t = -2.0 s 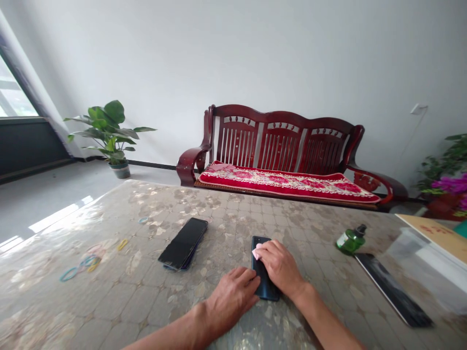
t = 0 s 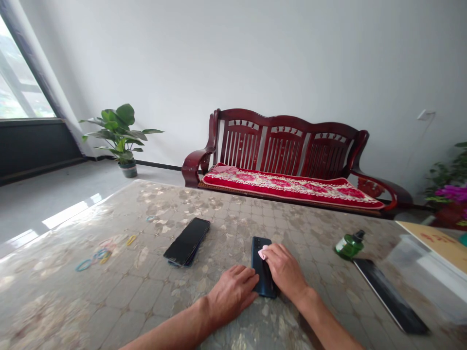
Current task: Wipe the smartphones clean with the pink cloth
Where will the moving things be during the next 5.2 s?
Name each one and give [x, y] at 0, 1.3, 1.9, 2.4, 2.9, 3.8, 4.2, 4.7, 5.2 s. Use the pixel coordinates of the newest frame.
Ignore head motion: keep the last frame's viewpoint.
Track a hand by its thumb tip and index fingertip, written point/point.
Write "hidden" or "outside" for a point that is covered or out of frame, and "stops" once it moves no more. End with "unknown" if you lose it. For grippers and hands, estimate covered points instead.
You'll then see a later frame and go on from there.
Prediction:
dark blue smartphone: [263, 266] [263, 267] [263, 267] [262, 266] [261, 266] [260, 266] [256, 268] [254, 268] [252, 268]
small pink cloth: [263, 253] [262, 262] [262, 261] [260, 267] [261, 267] [270, 261] [274, 262] [270, 259] [265, 254]
left hand: [257, 295]/[260, 284] [256, 295]/[258, 286] [256, 294]/[257, 288] [257, 298]/[258, 288] [240, 256]/[265, 250] [246, 272]/[248, 253] [243, 288]/[245, 260] [241, 289]/[243, 264] [241, 287]/[243, 264]
right hand: [268, 256]/[260, 258] [268, 263]/[260, 267] [267, 262]/[260, 266] [266, 270]/[258, 276] [264, 269]/[257, 272] [276, 263]/[269, 264] [280, 266]/[273, 265] [272, 263]/[267, 263] [267, 257]/[262, 260]

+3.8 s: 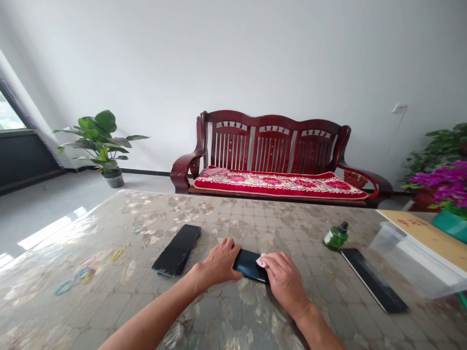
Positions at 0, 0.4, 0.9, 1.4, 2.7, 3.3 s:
small pink cloth: [261, 261] [266, 261] [261, 259] [256, 254] [260, 262] [251, 266]
left hand: [239, 274]/[240, 255] [236, 291]/[238, 262] [234, 292]/[235, 266] [234, 290]/[236, 267] [231, 283]/[236, 262] [233, 280]/[236, 260]
right hand: [267, 262]/[260, 264] [272, 264]/[264, 264] [264, 263]/[259, 264] [258, 257]/[254, 261] [263, 266]/[258, 270] [255, 269]/[249, 272]

